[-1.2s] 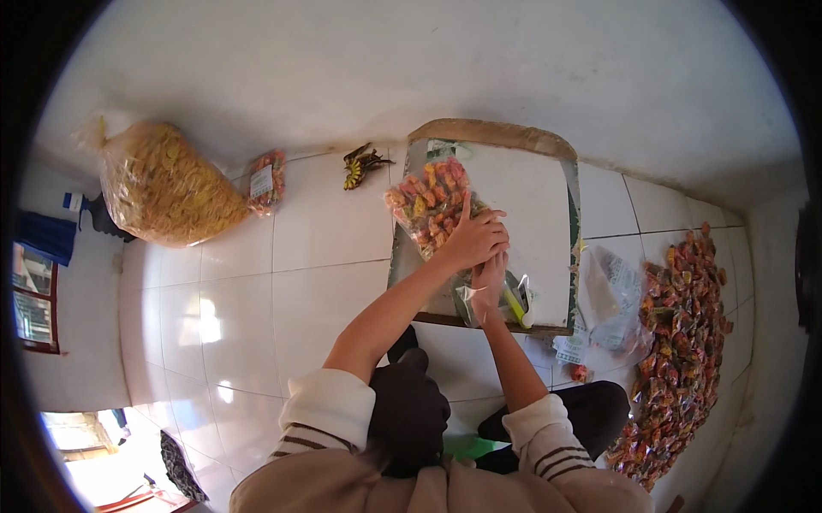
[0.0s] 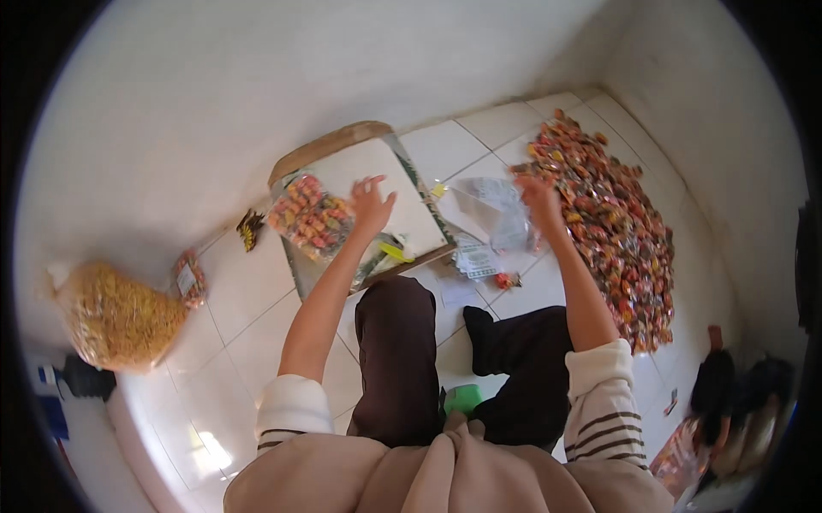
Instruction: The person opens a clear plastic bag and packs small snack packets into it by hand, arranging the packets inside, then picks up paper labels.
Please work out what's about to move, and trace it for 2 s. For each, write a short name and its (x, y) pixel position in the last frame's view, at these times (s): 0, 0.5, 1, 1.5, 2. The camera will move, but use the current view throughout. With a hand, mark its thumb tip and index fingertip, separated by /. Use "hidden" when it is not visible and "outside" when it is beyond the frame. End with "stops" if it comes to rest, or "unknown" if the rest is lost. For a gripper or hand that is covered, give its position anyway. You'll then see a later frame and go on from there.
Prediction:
printed paper label: (478, 262) (478, 262) (483, 257) (494, 234) (407, 200)
left hand: (393, 196)/(383, 178) (484, 265)/(482, 250) (480, 262)/(468, 241) (488, 231)/(480, 227) (369, 200)/(365, 200)
right hand: (527, 192)/(518, 184) (512, 256)/(513, 255) (483, 264)/(500, 254) (511, 228)/(520, 226) (416, 201)/(413, 195)

